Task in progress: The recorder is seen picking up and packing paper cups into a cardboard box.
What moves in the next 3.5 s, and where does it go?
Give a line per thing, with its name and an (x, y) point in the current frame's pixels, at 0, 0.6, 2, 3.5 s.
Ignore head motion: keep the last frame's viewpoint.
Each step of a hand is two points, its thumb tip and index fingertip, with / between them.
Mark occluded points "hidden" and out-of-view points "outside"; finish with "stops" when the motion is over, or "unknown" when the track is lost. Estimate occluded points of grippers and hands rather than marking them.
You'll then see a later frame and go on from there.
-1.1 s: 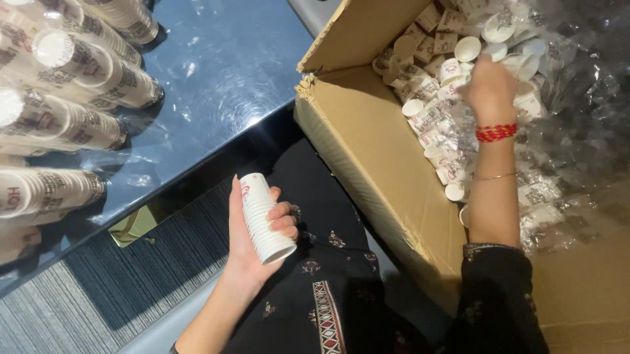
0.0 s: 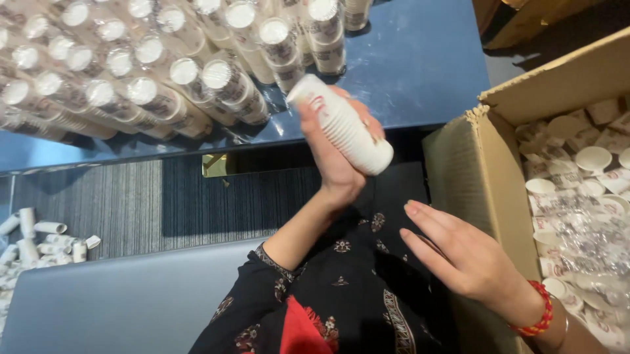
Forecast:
stack of white paper cups: (340, 125) (301, 75) (388, 102) (391, 94)
left hand: (298, 108)/(343, 100) (320, 84)/(290, 65) (391, 119)/(395, 83) (399, 113)/(400, 76)
right hand: (422, 248)/(404, 226) (442, 232)/(429, 210) (543, 88)/outside (618, 186)/(626, 169)

